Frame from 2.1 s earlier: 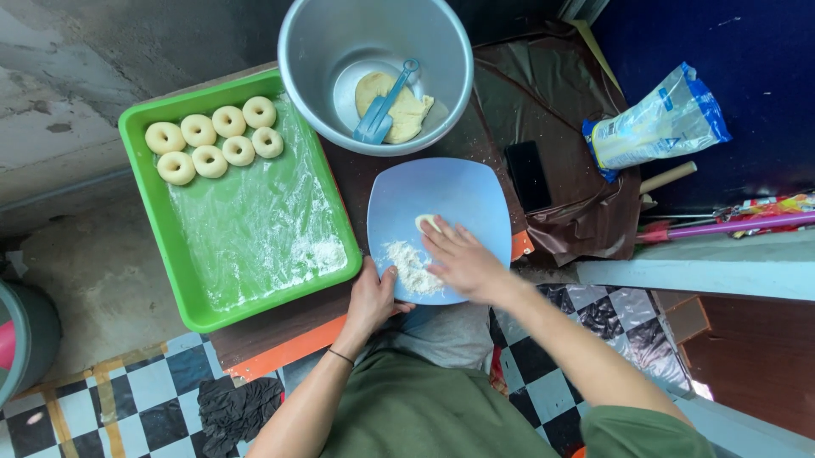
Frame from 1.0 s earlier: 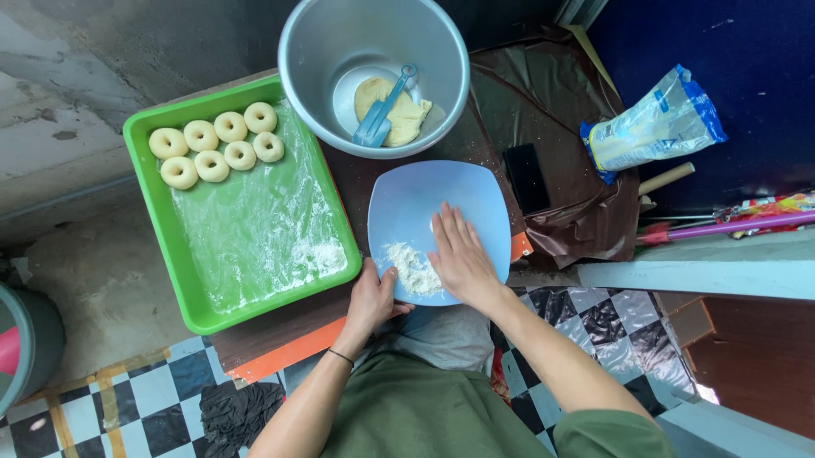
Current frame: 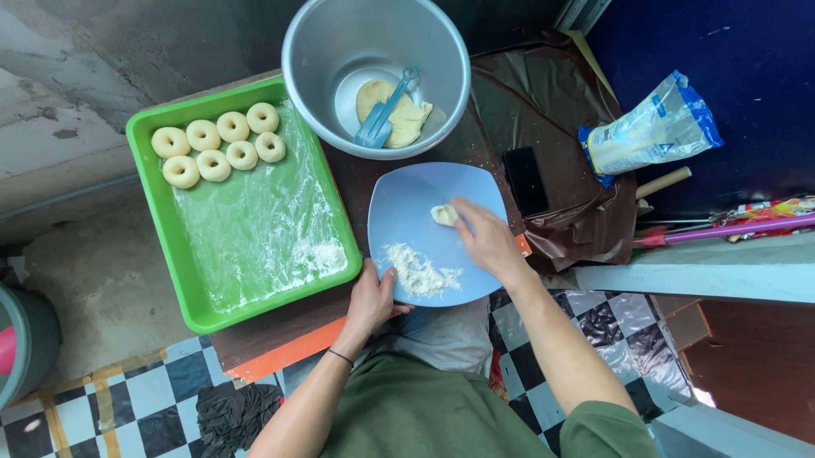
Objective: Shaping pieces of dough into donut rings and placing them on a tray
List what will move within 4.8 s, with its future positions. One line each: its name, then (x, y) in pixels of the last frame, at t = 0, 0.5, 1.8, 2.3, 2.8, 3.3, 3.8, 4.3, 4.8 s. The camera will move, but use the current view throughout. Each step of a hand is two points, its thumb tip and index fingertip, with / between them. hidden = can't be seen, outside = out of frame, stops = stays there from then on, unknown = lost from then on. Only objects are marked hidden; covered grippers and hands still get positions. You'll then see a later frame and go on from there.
small piece of pale dough: (444, 215) (469, 200) (444, 222) (452, 217) (460, 212) (471, 206) hidden hidden hidden
right hand: (456, 221)/(454, 203) (462, 201)/(468, 192) (432, 237)/(446, 205) (415, 246)/(421, 210) (464, 212)/(457, 199) (423, 217)/(439, 188) (469, 229)/(453, 214) (421, 221)/(430, 192) (415, 178)/(417, 149)

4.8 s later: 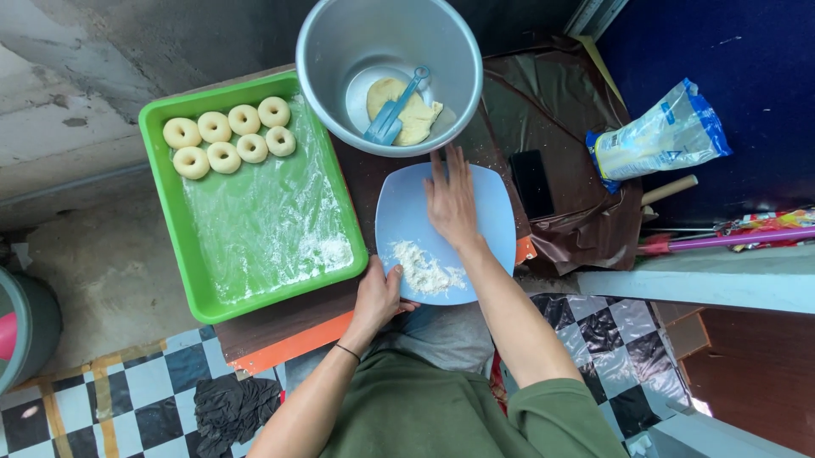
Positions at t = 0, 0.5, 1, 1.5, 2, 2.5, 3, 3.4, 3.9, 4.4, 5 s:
right hand: (428, 178)/(431, 150) (474, 213)/(471, 203) (433, 171)/(457, 143) (429, 173)/(446, 149) (474, 212)/(478, 198) (438, 181)/(468, 149) (430, 189)/(445, 160) (478, 211)/(480, 204) (438, 181)/(460, 145) (432, 183)/(455, 151) (483, 224)/(472, 204)

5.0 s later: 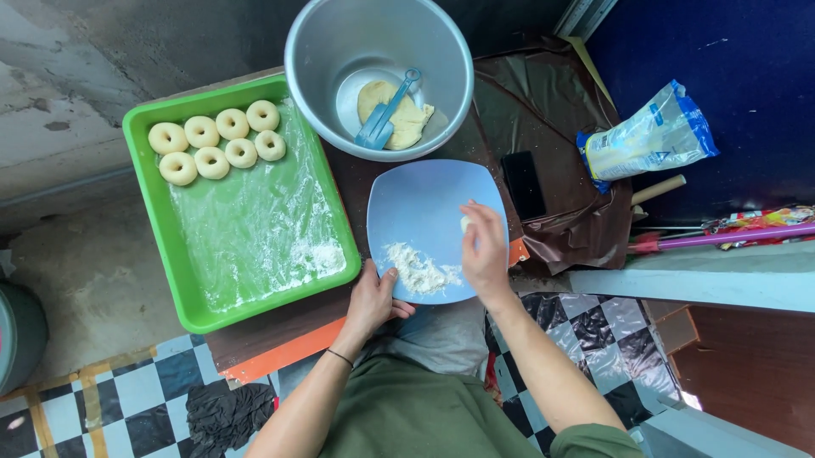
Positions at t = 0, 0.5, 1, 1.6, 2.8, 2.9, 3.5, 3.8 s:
small piece of pale dough: (466, 224) hidden hidden (447, 225) (477, 220) (463, 220) hidden hidden
right hand: (471, 226)/(459, 206) (421, 158)/(446, 133) (413, 229)/(432, 195) (437, 231)/(452, 205) (472, 222)/(471, 202) (461, 224)/(458, 202) (417, 153)/(441, 126) (412, 209)/(432, 178)

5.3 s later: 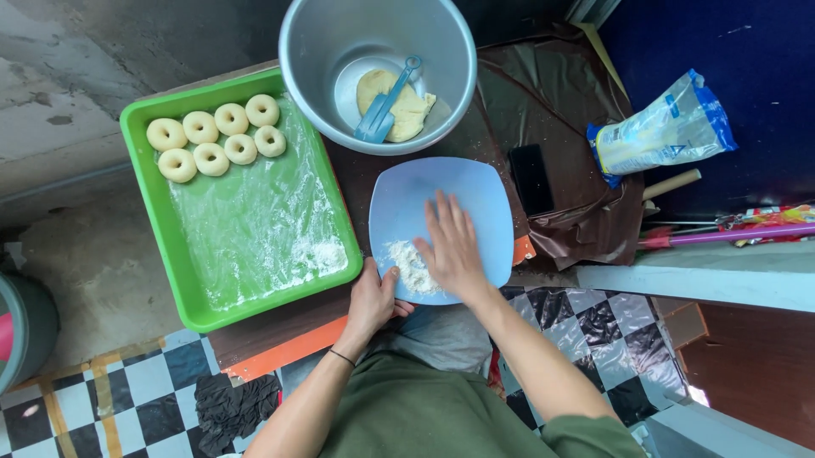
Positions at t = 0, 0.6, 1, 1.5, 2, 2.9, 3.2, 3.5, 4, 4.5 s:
small piece of pale dough: hidden (449, 219) (448, 219) (445, 219) (443, 219) (437, 241) (474, 208) (447, 202) (462, 212) (481, 226)
left hand: (399, 271)/(392, 272) (395, 268)/(391, 270) (403, 271)/(385, 263) (393, 268)/(387, 265) (394, 268)/(380, 262) (395, 268)/(377, 260) (395, 271)/(374, 262) (394, 271)/(373, 261) (394, 268)/(377, 261) (402, 310)/(397, 317)
right hand: (415, 237)/(426, 204) (438, 227)/(454, 196) (429, 148)/(455, 123) (431, 253)/(428, 224) (430, 231)/(449, 200) (435, 266)/(437, 231) (476, 207)/(469, 186) (427, 201)/(457, 170) (421, 212)/(429, 183) (496, 219)/(497, 213)

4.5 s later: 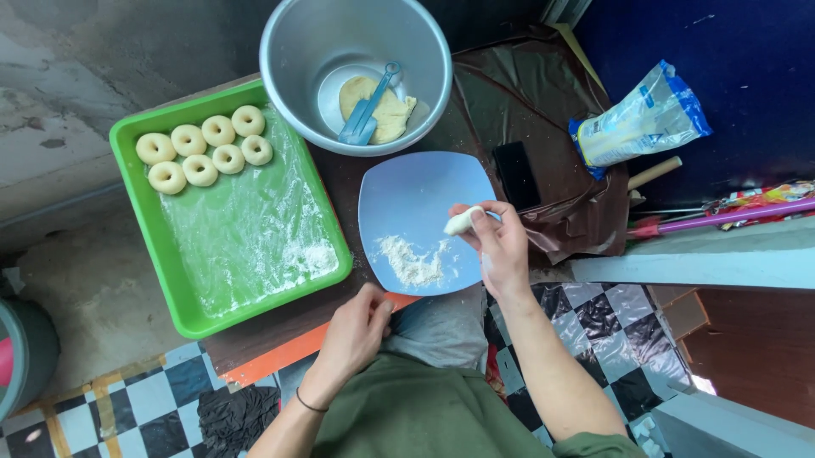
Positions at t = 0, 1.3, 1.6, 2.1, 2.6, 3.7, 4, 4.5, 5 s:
small piece of pale dough: (463, 220) (425, 224) (414, 229) (436, 233) (432, 237) (417, 224) (432, 230) (429, 237) (431, 243)
left hand: (391, 306)/(388, 313) (411, 232)/(409, 240) (416, 237)/(418, 233) (433, 240)/(426, 219) (427, 238)/(422, 225) (416, 234)/(410, 211) (422, 236)/(427, 216) (426, 241)/(420, 229) (430, 249)/(424, 228)
right hand: (477, 212)/(478, 207) (436, 219)/(443, 213) (431, 254)/(417, 232) (440, 237)/(437, 214) (442, 240)/(445, 220) (431, 257)/(423, 235) (443, 237)/(444, 219) (429, 251)/(431, 228) (440, 247)/(440, 229)

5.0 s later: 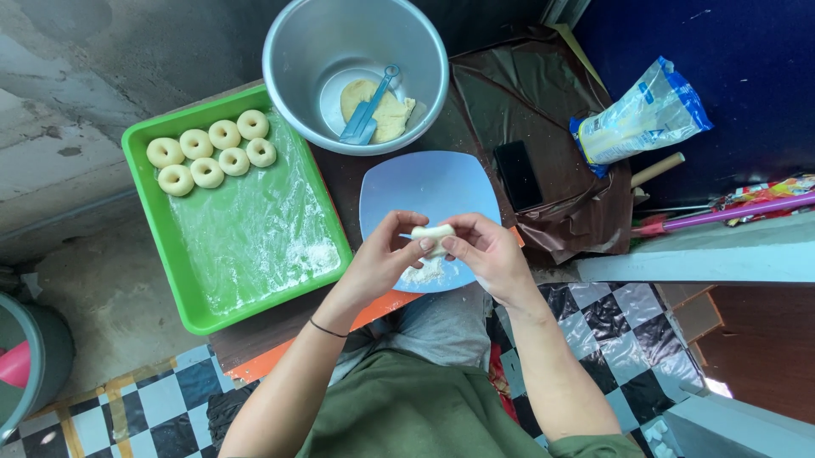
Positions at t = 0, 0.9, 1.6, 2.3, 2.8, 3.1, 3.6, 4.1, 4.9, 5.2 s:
small piece of pale dough: (433, 237) (434, 232) (439, 233) (437, 217) (421, 214) (446, 219) (445, 220) (424, 221) hidden hidden
left hand: (431, 241)/(426, 223) (416, 217)/(425, 220) (430, 217)/(424, 234) (395, 206)/(417, 211) (402, 214)/(410, 204) (411, 219)/(412, 200) (418, 227)/(416, 216) (411, 225)/(407, 209) (341, 183)/(400, 155) (365, 201)/(418, 168)
right hand: (441, 240)/(441, 223) (438, 228)/(436, 229) (468, 202)/(459, 222) (485, 204)/(455, 205) (450, 234)/(451, 200) (461, 227)/(458, 212) (470, 217)/(472, 208) (446, 237)/(453, 202) (352, 325)/(356, 220) (362, 323)/(370, 211)

